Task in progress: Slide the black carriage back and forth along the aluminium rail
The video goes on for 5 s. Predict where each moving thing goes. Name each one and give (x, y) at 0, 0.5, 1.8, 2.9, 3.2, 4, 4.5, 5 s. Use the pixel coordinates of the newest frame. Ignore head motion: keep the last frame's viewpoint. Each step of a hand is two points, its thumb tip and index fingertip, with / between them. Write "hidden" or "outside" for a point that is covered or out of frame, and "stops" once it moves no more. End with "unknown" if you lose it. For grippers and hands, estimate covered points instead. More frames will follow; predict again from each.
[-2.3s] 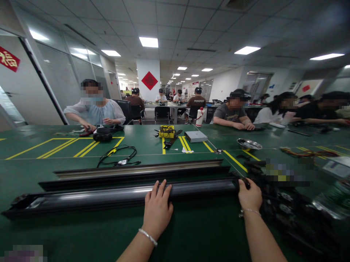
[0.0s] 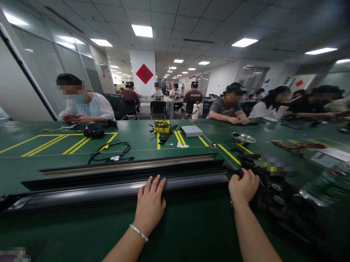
black carriage with metal fittings: (9, 200) (9, 200) (16, 198) (30, 196) (35, 195) (41, 196) (45, 195) (47, 196)
left hand: (160, 197)/(166, 180) (164, 195)/(164, 181) (30, 197)/(6, 188) (27, 200)/(29, 189) (32, 201)/(37, 191) (33, 201)/(39, 192) (34, 200)/(42, 191) (34, 199)/(45, 191)
right hand: (237, 176)/(241, 169) (218, 173)/(216, 168) (108, 198)/(111, 190) (110, 198)/(113, 197) stops

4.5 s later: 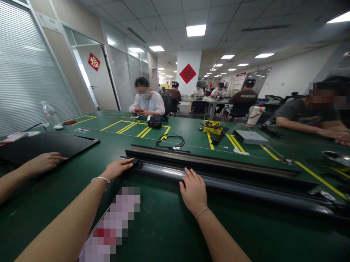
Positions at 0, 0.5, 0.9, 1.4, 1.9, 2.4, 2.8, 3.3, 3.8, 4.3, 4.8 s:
black carriage with metal fittings: (137, 163) (139, 164) (139, 164) (140, 165) (142, 165) (142, 165) (142, 165) (144, 166) stops
left hand: (132, 164)/(133, 160) (133, 163)/(134, 160) (135, 165)/(136, 160) (135, 170)/(135, 164) (134, 168)/(136, 165) (134, 169)/(137, 165) (135, 172)/(138, 165) (138, 174)/(140, 166) stops

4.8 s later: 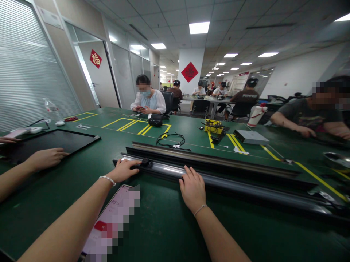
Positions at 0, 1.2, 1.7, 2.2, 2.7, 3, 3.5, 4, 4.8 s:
black carriage with metal fittings: (147, 163) (148, 163) (149, 164) (149, 164) (151, 165) (152, 165) (153, 165) stops

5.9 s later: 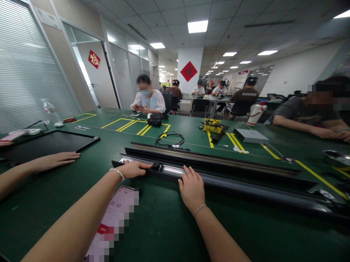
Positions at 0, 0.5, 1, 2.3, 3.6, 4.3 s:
black carriage with metal fittings: (157, 166) (158, 167) (158, 167) (161, 167) (162, 167) (165, 168)
left hand: (145, 172)/(152, 166) (146, 173)/(153, 166) (145, 175)/(153, 164) (146, 176)/(154, 165) (147, 177)/(157, 165) (149, 179)/(159, 167)

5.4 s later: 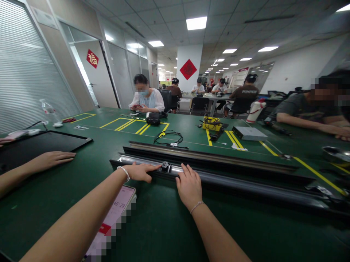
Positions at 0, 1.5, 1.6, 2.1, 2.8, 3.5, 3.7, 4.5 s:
left hand: (150, 182)/(160, 165) (159, 172)/(155, 156) (164, 172)/(155, 155) (171, 171)/(163, 159) (171, 172)/(167, 162) (172, 173)/(169, 163) (173, 174)/(169, 163) (174, 177)/(170, 163)
right hand: (178, 177)/(178, 176) (178, 177)/(177, 176) (178, 178)/(177, 175) (177, 179)/(177, 174) (178, 180)/(177, 173) (178, 180)/(177, 173) (178, 181)/(177, 174) (182, 181)/(185, 166)

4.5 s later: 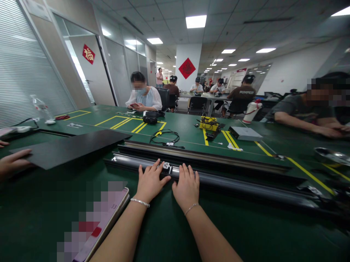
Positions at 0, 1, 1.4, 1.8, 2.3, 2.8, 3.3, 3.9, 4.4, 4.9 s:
black carriage with metal fittings: (167, 168) (169, 169) (170, 169) (171, 169) (172, 169) (171, 169) (172, 170) (175, 170) stops
right hand: (176, 180)/(180, 166) (176, 181)/(178, 167) (176, 181)/(177, 167) (176, 181)/(177, 167) (178, 181)/(181, 165) (191, 182)/(197, 169) stops

